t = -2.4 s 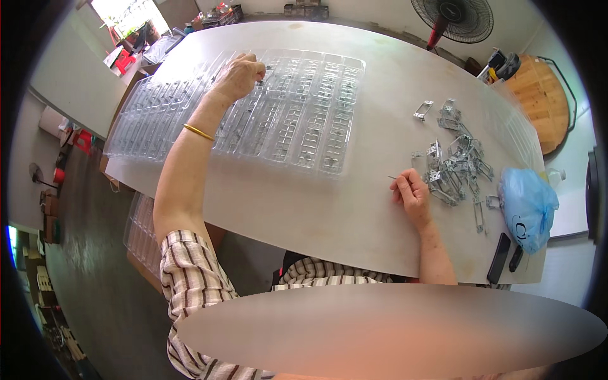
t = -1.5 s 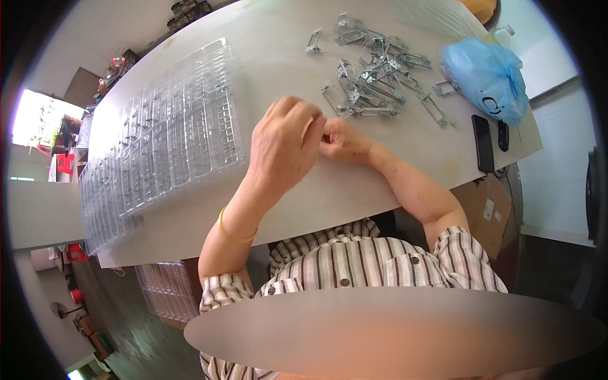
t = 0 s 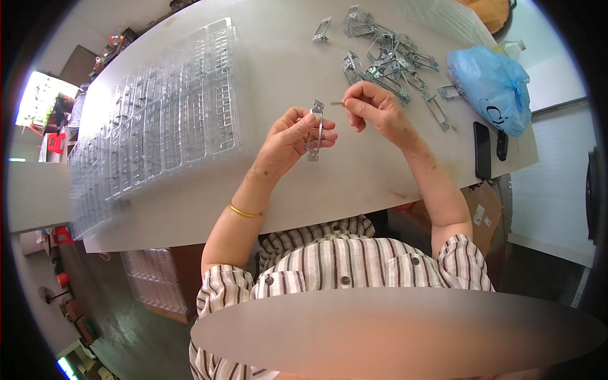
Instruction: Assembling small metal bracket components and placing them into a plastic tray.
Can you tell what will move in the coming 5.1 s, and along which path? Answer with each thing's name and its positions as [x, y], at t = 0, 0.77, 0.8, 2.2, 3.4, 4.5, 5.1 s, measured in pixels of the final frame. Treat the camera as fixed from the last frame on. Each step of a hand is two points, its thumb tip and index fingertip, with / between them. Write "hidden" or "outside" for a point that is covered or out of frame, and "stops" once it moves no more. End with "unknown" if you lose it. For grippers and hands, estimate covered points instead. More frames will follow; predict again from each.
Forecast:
metal bracket: [315, 131] [316, 140] [315, 139] [330, 159] [313, 134] [308, 146] [314, 147]
thin metal pin tool: [338, 104] [328, 115] [328, 115] [340, 102] [322, 123] [341, 111] [322, 126]
left hand: [308, 113]/[318, 117] [306, 123]/[326, 118] [306, 123]/[325, 118] [335, 170]/[340, 151] [310, 133]/[314, 125] [307, 129]/[318, 131] [313, 133]/[322, 127]
right hand: [348, 103]/[346, 108] [336, 117]/[335, 114] [336, 118]/[335, 115] [340, 112]/[339, 114] [330, 126]/[330, 128] [344, 103]/[344, 104] [328, 134]/[328, 126]

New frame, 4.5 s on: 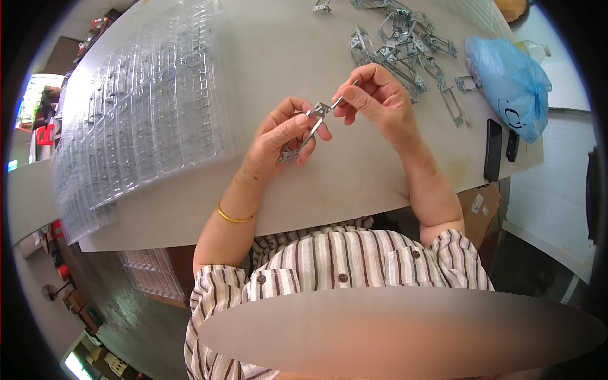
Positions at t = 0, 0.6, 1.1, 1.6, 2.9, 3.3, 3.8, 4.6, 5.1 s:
metal bracket: [304, 132] [311, 134] [310, 118] [309, 105] [315, 123] [314, 124] [314, 110] [308, 116] [305, 105]
thin metal pin tool: [344, 95] [321, 111] [352, 95] hidden [338, 94] [337, 95] [326, 92] [343, 80] [328, 90]
left hand: [303, 114]/[316, 115] [311, 121]/[321, 111] [309, 121]/[318, 93] [304, 117]/[294, 82] [300, 110]/[311, 121] [301, 112]/[310, 123] [319, 124]/[315, 123] [300, 113]/[306, 111] [299, 113]/[301, 108]
right hand: [348, 87]/[348, 87] [328, 120]/[329, 112] [354, 94]/[363, 90] [332, 97]/[336, 100] [345, 97]/[353, 90] [340, 100]/[350, 95] [337, 99]/[332, 94] [347, 87]/[346, 88] [334, 93]/[339, 91]

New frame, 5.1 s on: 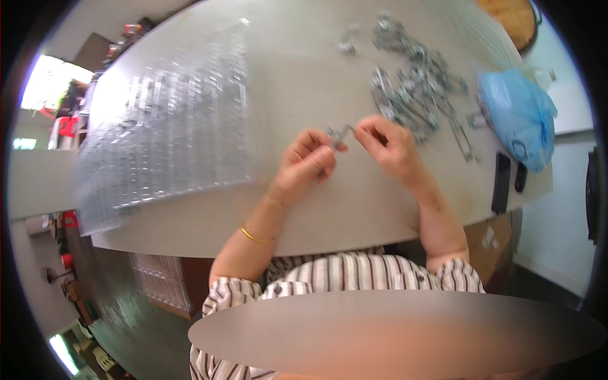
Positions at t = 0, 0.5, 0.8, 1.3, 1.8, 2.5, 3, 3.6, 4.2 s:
metal bracket: [333, 142] [342, 153] [344, 154] [350, 167] [351, 167] [335, 145] [341, 144] [333, 143] [346, 150]
thin metal pin tool: [352, 129] [357, 142] [353, 152] [367, 162] [375, 159] [349, 136] [358, 135] [351, 132] [359, 144]
left hand: [326, 148]/[328, 144] [339, 159]/[339, 154] [343, 164]/[339, 157] [348, 178]/[344, 168] [348, 177]/[345, 169] [334, 148]/[336, 146] [333, 151]/[336, 150] [326, 144]/[330, 143] [342, 163]/[338, 156]
right hand: [358, 133]/[362, 131] [366, 133]/[356, 138] [366, 133]/[356, 143] [361, 148]/[362, 151] [368, 131]/[369, 135] [365, 134]/[364, 132] [366, 138]/[364, 135] [360, 137]/[358, 132] [365, 143]/[351, 141]

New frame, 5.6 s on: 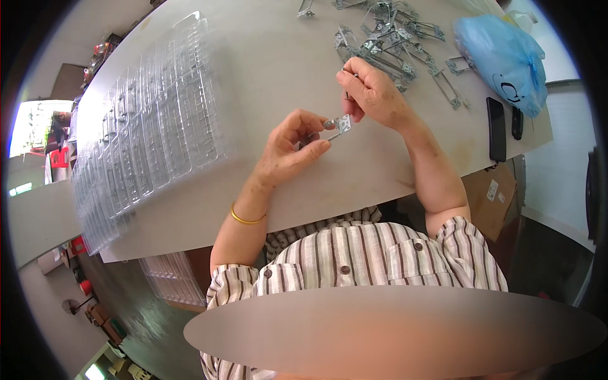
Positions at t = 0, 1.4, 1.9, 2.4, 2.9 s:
metal bracket: [328, 131] [302, 99] [308, 97] [191, 158] hidden
thin metal pin tool: [347, 93] [320, 102] [325, 84] [327, 83] [329, 81]
left hand: [327, 146]/[320, 132] [304, 113]/[299, 112] [306, 111]/[300, 114] [195, 137]/[193, 144] [139, 152]/[141, 159]
right hand: [340, 74]/[346, 85] [320, 98]/[330, 96] [324, 79]/[332, 80] [331, 75]/[338, 76] [323, 87]/[334, 85]

